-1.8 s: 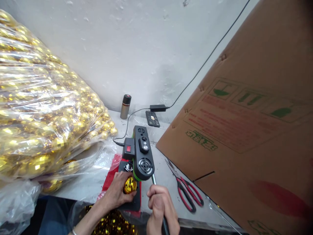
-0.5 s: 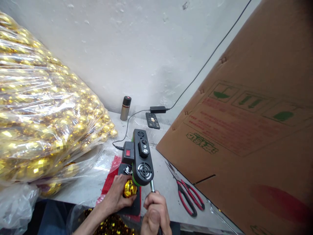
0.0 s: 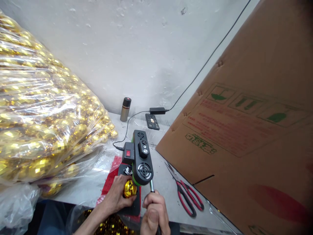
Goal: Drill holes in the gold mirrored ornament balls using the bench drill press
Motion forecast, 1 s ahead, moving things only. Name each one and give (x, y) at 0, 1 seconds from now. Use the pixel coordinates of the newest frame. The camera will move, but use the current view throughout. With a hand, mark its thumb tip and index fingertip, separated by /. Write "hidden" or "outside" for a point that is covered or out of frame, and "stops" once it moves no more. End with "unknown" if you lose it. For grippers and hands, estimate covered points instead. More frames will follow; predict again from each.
gold mirrored ball: (129, 189) (119, 206)
drill press lever with black grip: (156, 211) (166, 210)
left hand: (130, 196)/(133, 183) (124, 217)/(125, 196)
right hand: (154, 206)/(143, 215) (160, 189)/(150, 202)

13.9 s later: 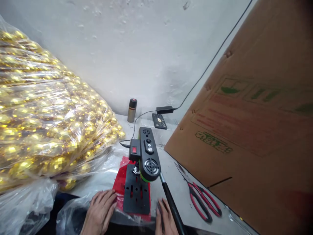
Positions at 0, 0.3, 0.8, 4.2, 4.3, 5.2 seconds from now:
gold mirrored ball: hidden hidden hidden (108, 152) (112, 155) (111, 176)
open clear plastic bag: (93, 214) (91, 214) (91, 213) hidden hidden (88, 208)
left hand: (113, 205)/(118, 196) (119, 198)/(121, 196) (119, 192)/(115, 200) (94, 143)/(100, 134) (100, 151)/(107, 143) (112, 174)/(114, 167)
right hand: (157, 214)/(156, 200) (157, 209)/(156, 208) (158, 202)/(155, 205) (121, 150)/(122, 138) (120, 154)/(120, 142) (124, 207)/(124, 192)

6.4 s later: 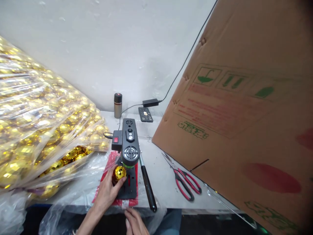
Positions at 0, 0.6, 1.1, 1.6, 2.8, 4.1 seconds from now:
gold mirrored ball: (120, 174) (126, 177) (128, 178) (130, 178) (128, 177) hidden
drill press lever with black grip: (148, 184) (148, 184) (143, 185) (143, 184) (140, 193) (144, 189)
left hand: (122, 175)/(118, 166) (127, 182)/(126, 171) (129, 185)/(129, 173) (130, 186)/(130, 171) (129, 183)/(129, 170) (108, 149)/(107, 146)

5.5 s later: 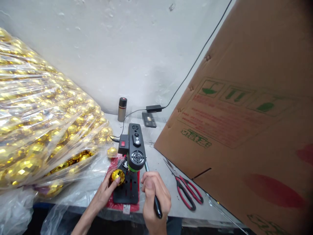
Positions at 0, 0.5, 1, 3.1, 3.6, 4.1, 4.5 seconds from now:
gold mirrored ball: (118, 177) (124, 178) (128, 181) (132, 182) (126, 196) hidden hidden
gold mirrored ball: (112, 153) (112, 153) (112, 153) (112, 153) (112, 153) (111, 153) (117, 176)
left hand: (117, 176)/(117, 169) (126, 182)/(123, 170) (130, 185)/(129, 175) (133, 189)/(133, 174) (125, 197)/(124, 177) (117, 154)/(115, 151) (120, 175)/(118, 168)

